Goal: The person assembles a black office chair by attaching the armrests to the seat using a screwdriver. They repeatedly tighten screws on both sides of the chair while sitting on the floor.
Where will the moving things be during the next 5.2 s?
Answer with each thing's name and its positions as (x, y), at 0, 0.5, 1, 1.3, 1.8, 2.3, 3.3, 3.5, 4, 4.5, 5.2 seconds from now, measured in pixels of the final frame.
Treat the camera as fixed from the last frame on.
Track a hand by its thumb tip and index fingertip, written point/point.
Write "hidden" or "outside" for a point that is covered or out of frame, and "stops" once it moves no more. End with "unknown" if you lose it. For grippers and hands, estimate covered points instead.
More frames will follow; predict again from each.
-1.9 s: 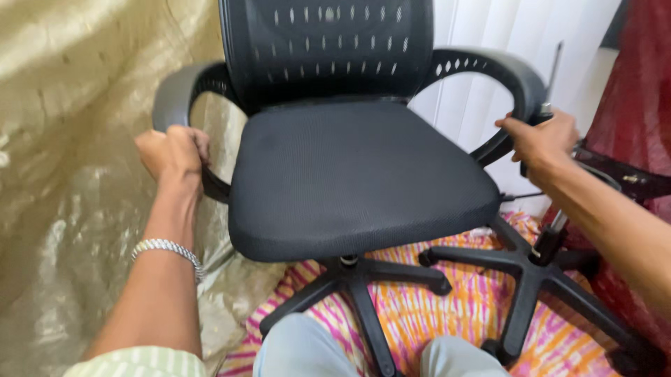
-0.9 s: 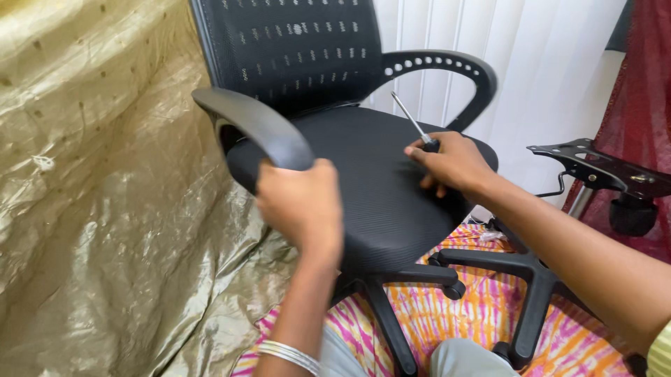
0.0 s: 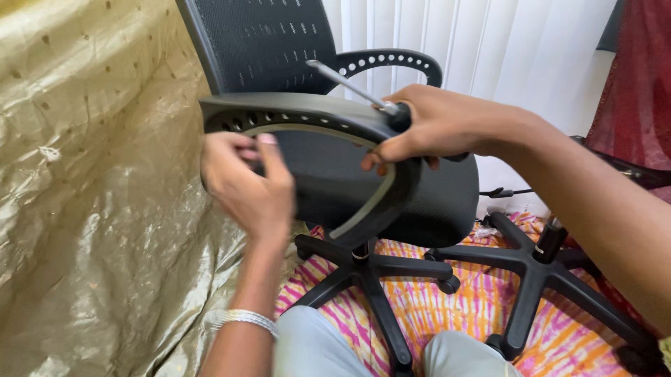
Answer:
black office chair: (330, 162) (341, 164) (353, 158) (345, 150) (350, 155) (377, 151) (362, 146) (365, 134) (365, 128) (360, 125) (363, 121)
black-handled screwdriver: (390, 109) (505, 108) (540, 127) (524, 123) (554, 122) (528, 171) (378, 164) (367, 165) (381, 160) (370, 150) (374, 152)
left hand: (267, 132)/(245, 142) (242, 164)/(232, 151) (336, 150)/(330, 148) (424, 138)/(412, 126) (497, 132)/(493, 112) (481, 194)/(482, 137) (307, 106)/(270, 89) (312, 97)/(271, 90) (315, 94)/(276, 91) (311, 92)/(270, 91) (309, 105)/(266, 96)
right hand: (385, 158)/(374, 157) (473, 142)/(463, 140) (508, 117)/(515, 134) (505, 115)/(493, 126) (530, 116)/(536, 126) (515, 181)/(515, 166) (397, 191)/(374, 152) (379, 184)/(358, 150) (388, 153)/(367, 172) (384, 164)/(377, 138) (386, 152)/(369, 146)

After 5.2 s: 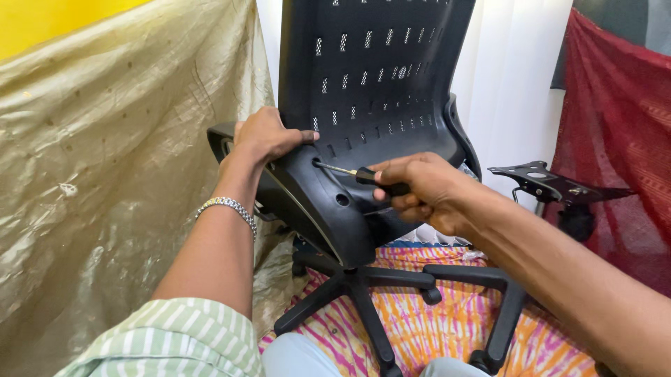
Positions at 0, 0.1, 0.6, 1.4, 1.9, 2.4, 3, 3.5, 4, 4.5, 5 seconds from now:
black office chair: (359, 152) (358, 150) (358, 152) (356, 152) (358, 149) (359, 149) (357, 151) (353, 157) (351, 130) (351, 104) (349, 123)
black-handled screwdriver: (369, 176) (366, 173) (369, 187) (371, 184) (368, 175) (376, 180) (368, 178) (367, 187) (366, 175) (356, 142) (366, 165)
left hand: (314, 140)/(278, 133) (314, 139)/(278, 132) (315, 138)/(281, 131) (316, 137)/(284, 131) (316, 135)/(281, 132) (316, 135)/(283, 130) (315, 137)/(283, 133) (312, 141)/(284, 144) (311, 140)/(297, 136) (298, 141)/(287, 145) (294, 163)/(291, 162)
right hand: (379, 176)/(364, 171) (381, 187)/(367, 166) (380, 179)/(370, 193) (397, 171)/(369, 192) (381, 174)/(379, 168) (398, 170)/(380, 190) (387, 194)/(369, 168) (385, 179)/(364, 190) (381, 172)/(374, 161) (376, 148)/(345, 141) (355, 154)/(356, 185)

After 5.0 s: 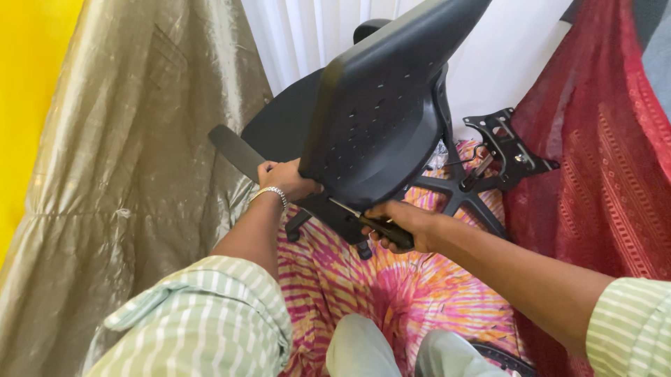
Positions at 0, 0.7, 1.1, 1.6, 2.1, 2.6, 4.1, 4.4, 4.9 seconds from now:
right hand: (365, 214)/(364, 232) (382, 226)/(370, 230) (375, 236)/(375, 216) (378, 216)/(362, 211) (365, 227)/(368, 208) (371, 226)/(370, 217) (378, 224)/(354, 235) (368, 232)/(363, 217) (376, 225)/(354, 236)

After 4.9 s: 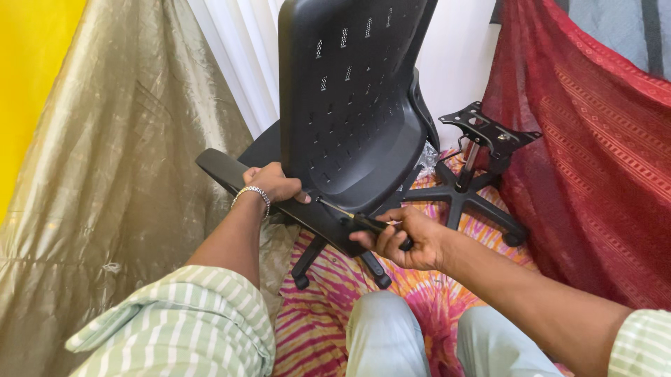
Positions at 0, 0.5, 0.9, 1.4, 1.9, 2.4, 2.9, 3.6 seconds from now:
right hand: (378, 217)/(357, 234) (364, 228)/(363, 216) (369, 217)/(354, 230) (383, 204)/(367, 213) (376, 220)/(371, 227) (381, 214)/(366, 226) (370, 225)/(364, 205) (377, 223)/(370, 220)

